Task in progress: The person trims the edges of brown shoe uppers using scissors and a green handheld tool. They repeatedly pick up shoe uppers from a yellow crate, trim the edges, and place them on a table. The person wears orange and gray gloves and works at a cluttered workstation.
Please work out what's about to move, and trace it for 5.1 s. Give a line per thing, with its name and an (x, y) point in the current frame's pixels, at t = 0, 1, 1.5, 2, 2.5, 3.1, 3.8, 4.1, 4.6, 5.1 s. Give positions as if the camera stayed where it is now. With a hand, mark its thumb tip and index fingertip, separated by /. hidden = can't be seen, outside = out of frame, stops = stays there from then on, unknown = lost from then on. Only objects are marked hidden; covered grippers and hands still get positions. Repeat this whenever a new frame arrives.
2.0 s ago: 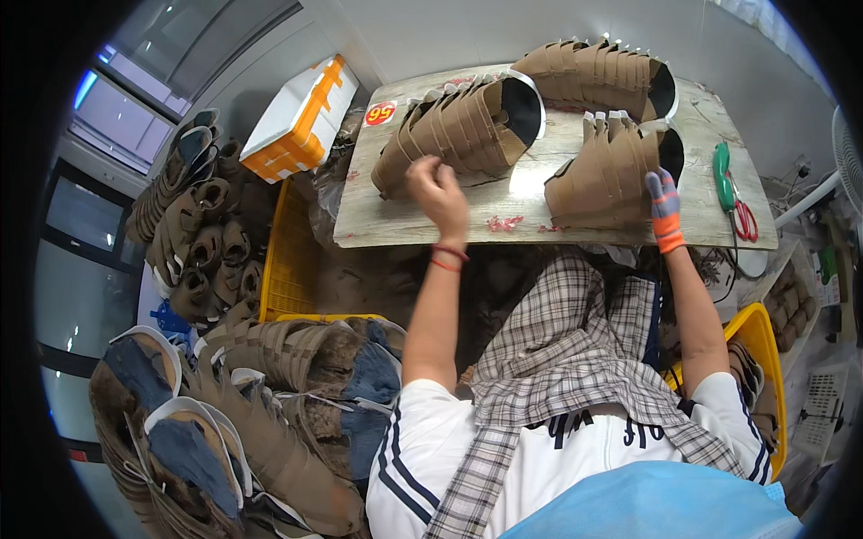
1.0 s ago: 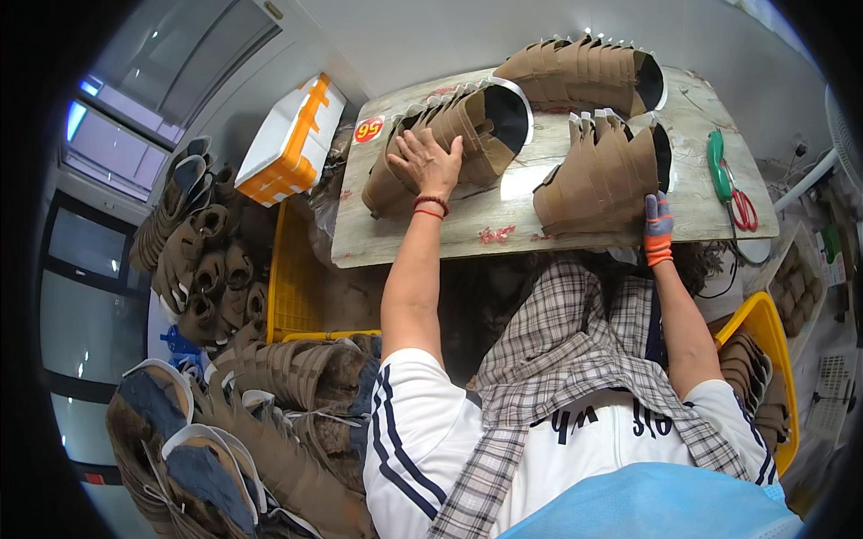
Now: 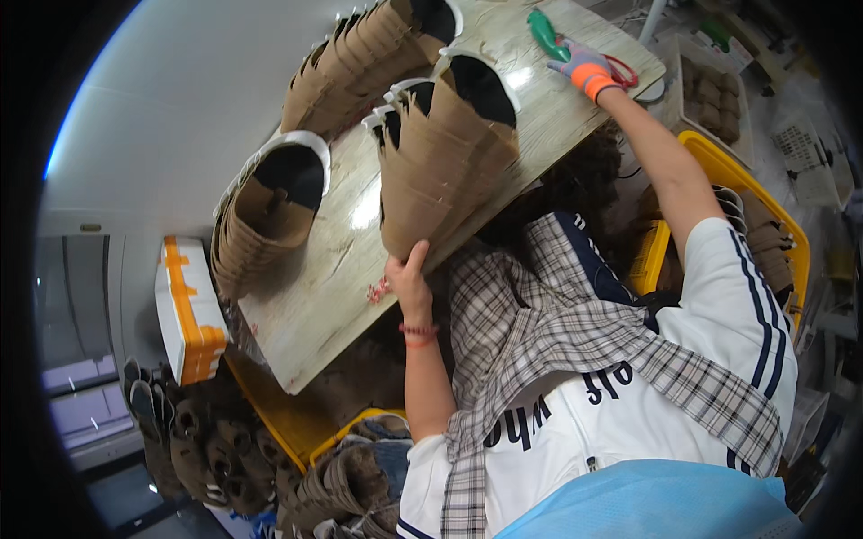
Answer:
green electric cutter: (547, 36) (610, 113) (515, 174) (489, 227) (480, 256) (437, 256) (436, 240) (428, 225) (468, 188) (445, 238)
brown shoe upper: (411, 213) (301, 341) (348, 330) (373, 324) (385, 318) (342, 328) (358, 292) (371, 280) (358, 268) (312, 290)
brown shoe upper: (425, 168) (296, 296) (334, 281) (358, 276) (371, 263) (310, 278) (325, 230) (332, 215) (368, 237) (422, 268)
left hand: (420, 242)/(414, 227) (278, 385)/(272, 358) (316, 365)/(314, 341) (331, 353)/(331, 329) (342, 345)/(344, 319) (372, 347)/(333, 337) (415, 305)/(406, 298) (428, 312)/(427, 291) (382, 304)/(380, 303) (336, 324)/(311, 313)
right hand: (550, 61)/(565, 46) (614, 120)/(601, 116) (528, 200)/(522, 158) (520, 240)/(506, 200) (510, 269)/(494, 226) (470, 279)/(459, 233) (461, 272)/(457, 224) (452, 259)/(454, 219) (481, 213)/(495, 194) (469, 266)/(462, 225)

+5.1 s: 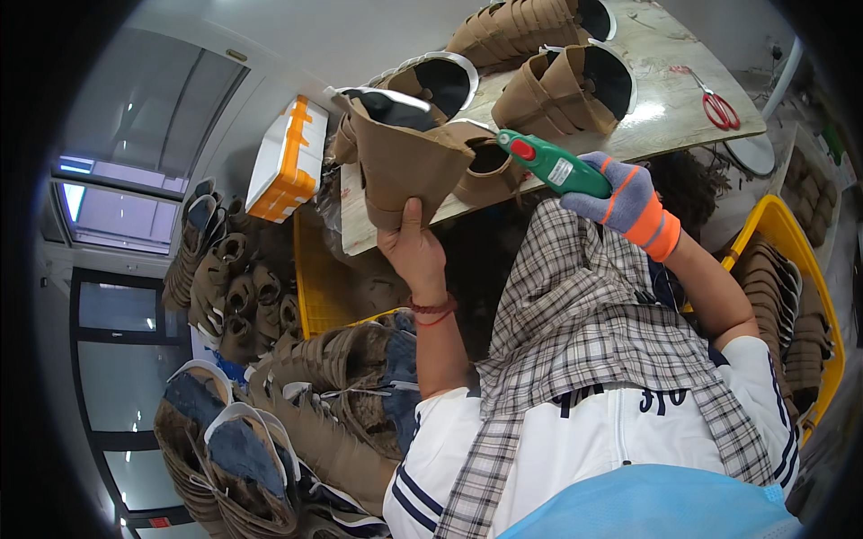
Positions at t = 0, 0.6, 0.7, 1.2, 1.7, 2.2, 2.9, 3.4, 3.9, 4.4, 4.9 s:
green electric cutter: (553, 166) (547, 184) (546, 184) (569, 171) (581, 126) (642, 128) (638, 179) (623, 167) (639, 97) (661, 86) (672, 122)
brown shoe upper: (405, 159) (448, 151) (451, 150) (469, 142) (462, 133) (484, 135) (482, 154) (474, 118) (491, 97) (434, 191) (422, 202)
left hand: (412, 201)/(393, 182) (447, 196)/(428, 172) (450, 196)/(431, 172) (461, 190)/(445, 164) (500, 192)/(506, 177) (443, 171)/(438, 147) (411, 153)/(424, 137) (429, 153)/(430, 125) (476, 157)/(469, 142) (379, 265)/(381, 255) (366, 276)/(370, 263)
right hand: (563, 205)/(572, 166) (563, 224)/(572, 174) (562, 223)/(571, 173) (578, 216)/(587, 174) (574, 173)/(585, 152) (628, 165)/(637, 141) (631, 210)/(642, 168) (601, 203)/(617, 159) (618, 138)/(638, 115) (660, 99)/(672, 95) (660, 220)/(666, 213)

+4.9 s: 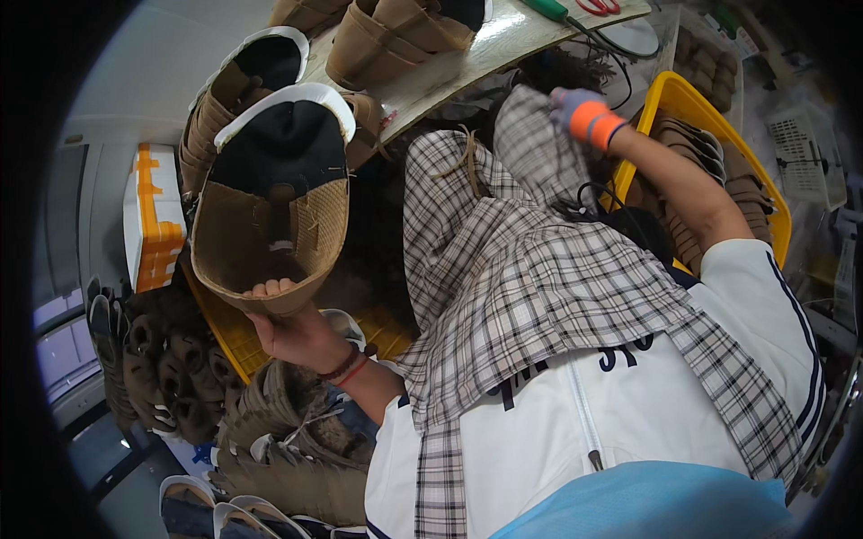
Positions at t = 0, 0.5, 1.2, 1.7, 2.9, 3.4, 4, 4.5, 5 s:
red-handled scissors: (597, 5) (597, 5) (593, 47) (589, 76) (479, 165) (471, 165) (500, 210) (508, 218) (497, 214)
brown shoe upper: (274, 202) (271, 171) (446, 237) (446, 221) (452, 211) (451, 211) (440, 233) stops
left hand: (250, 315)/(248, 298) (233, 299)/(230, 289) (372, 267)/(388, 264) (364, 253)/(380, 238) (373, 239)/(389, 217) (373, 240)/(387, 218) (364, 272)/(385, 255) (371, 273)/(387, 256) (372, 271)/(389, 254)
right hand: (552, 121)/(556, 112) (623, 124)/(623, 125) (603, 7)/outside (585, 75)/(579, 53) (509, 160)/(492, 141) (500, 160)/(486, 141) (534, 214)/(521, 189) (540, 222)/(536, 201) (529, 215)/(521, 196)

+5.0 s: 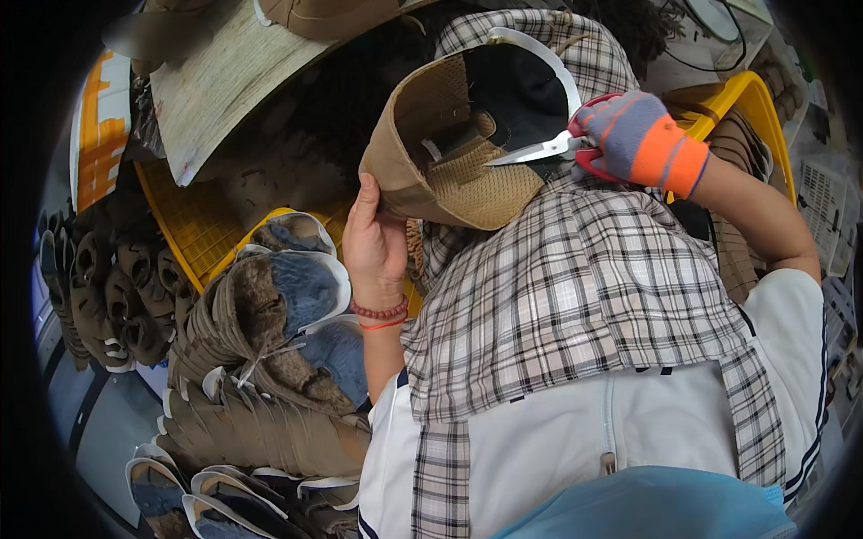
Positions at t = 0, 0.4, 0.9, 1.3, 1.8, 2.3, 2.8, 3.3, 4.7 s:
red-handled scissors: (558, 146) (575, 159) (552, 157) (549, 145) (516, 142) (485, 149) (529, 135) (514, 149) (512, 120)
brown shoe upper: (467, 135) (469, 133) (469, 131) (466, 129) (456, 133) (450, 140) (451, 154) stops
left hand: (356, 178)/(383, 154) (357, 176)/(383, 153) (359, 173)/(385, 150) (349, 168)/(395, 161) (417, 192)/(418, 176) (422, 192)/(429, 175) (429, 212)/(437, 190) (430, 212)/(432, 188) (377, 160)/(380, 139)
right hand: (585, 154)/(582, 128) (601, 173)/(609, 145) (580, 168)/(577, 139) (583, 146)/(581, 122) (553, 142)/(541, 120) (526, 137)/(520, 120) (565, 144)/(563, 107) (553, 168)/(553, 129) (517, 134)/(576, 148)

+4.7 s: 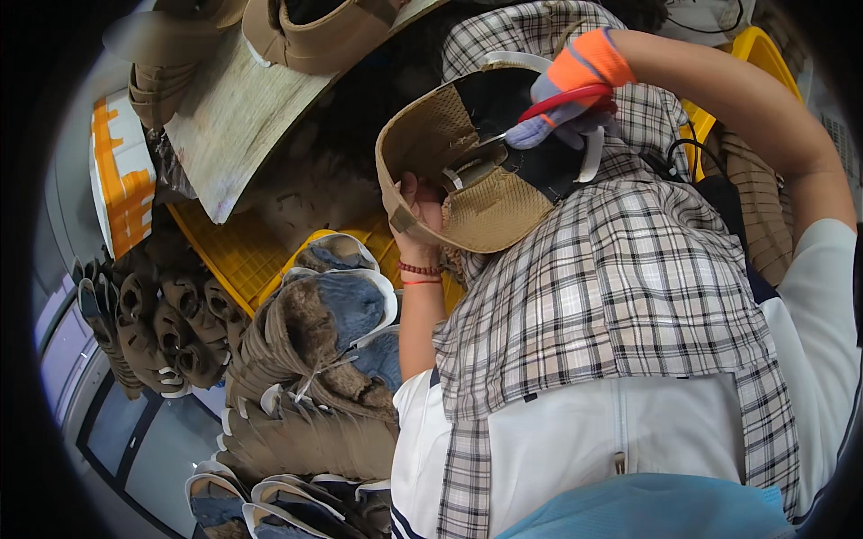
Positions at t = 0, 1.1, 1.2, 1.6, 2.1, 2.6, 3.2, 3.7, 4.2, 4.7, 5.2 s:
red-handled scissors: (523, 127) (522, 95) (512, 98) (519, 95) (572, 60) (565, 60) (545, 77) (565, 92) (544, 108) (545, 98) (533, 101)
brown shoe upper: (479, 159) (482, 136) (483, 135) (484, 135) (290, 213) (214, 122) stops
brown shoe upper: (320, 27) (320, 27) (320, 27) (320, 27) (320, 27) (320, 27) (463, 153) (484, 149) stops
left hand: (402, 181)/(402, 160) (415, 144)/(418, 121) (416, 146)/(415, 124) (422, 151)/(417, 128) (240, 276)/(223, 240) (276, 25)/(241, 14) (406, 202)/(412, 185) (418, 173)/(413, 152) (418, 172)/(412, 154) (420, 173)/(414, 152) (413, 182)/(417, 161)
right hand: (529, 141)/(591, 144) (554, 93)/(541, 65) (546, 98)/(533, 68) (550, 90)/(536, 66) (590, 76)/(593, 57) (587, 77)/(589, 61) (573, 88)/(567, 49) (584, 101)/(576, 71) (564, 109)/(552, 83) (574, 102)/(559, 78) (562, 99)/(548, 75)

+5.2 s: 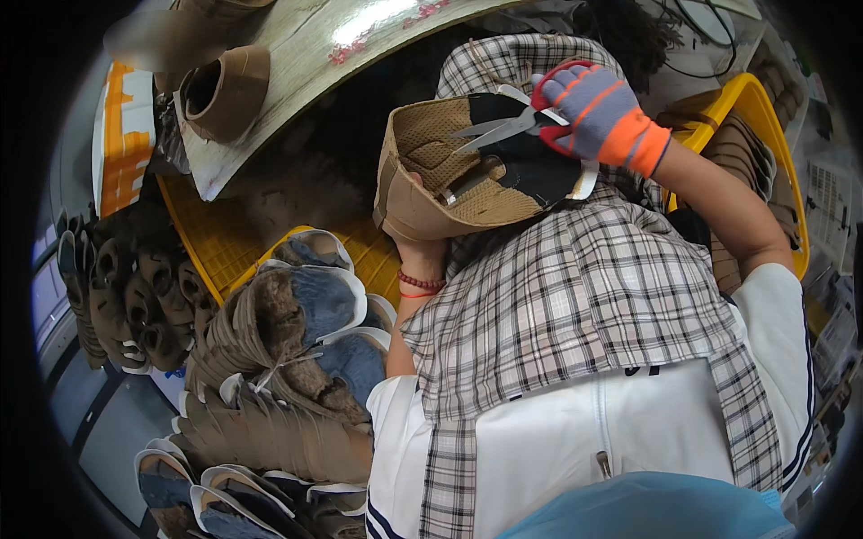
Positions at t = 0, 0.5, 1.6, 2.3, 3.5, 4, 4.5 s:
red-handled scissors: (526, 121) (522, 127) (522, 117) (521, 118) (532, 181) (542, 172) (487, 169)
brown shoe upper: (475, 163) (475, 162) (474, 163) (463, 146) (469, 167) (470, 165) (462, 165)
left hand: (403, 184)/(409, 166) (404, 180)/(405, 164) (407, 180)/(409, 161) (410, 190)/(422, 181) (433, 224)/(429, 205) (436, 222)/(431, 204) (430, 213)/(434, 200)
right hand: (553, 122)/(544, 98) (552, 132)/(543, 106) (542, 126)/(550, 110) (545, 122)/(538, 95) (564, 179)/(551, 156) (573, 171)/(563, 149) (525, 152)/(516, 140)

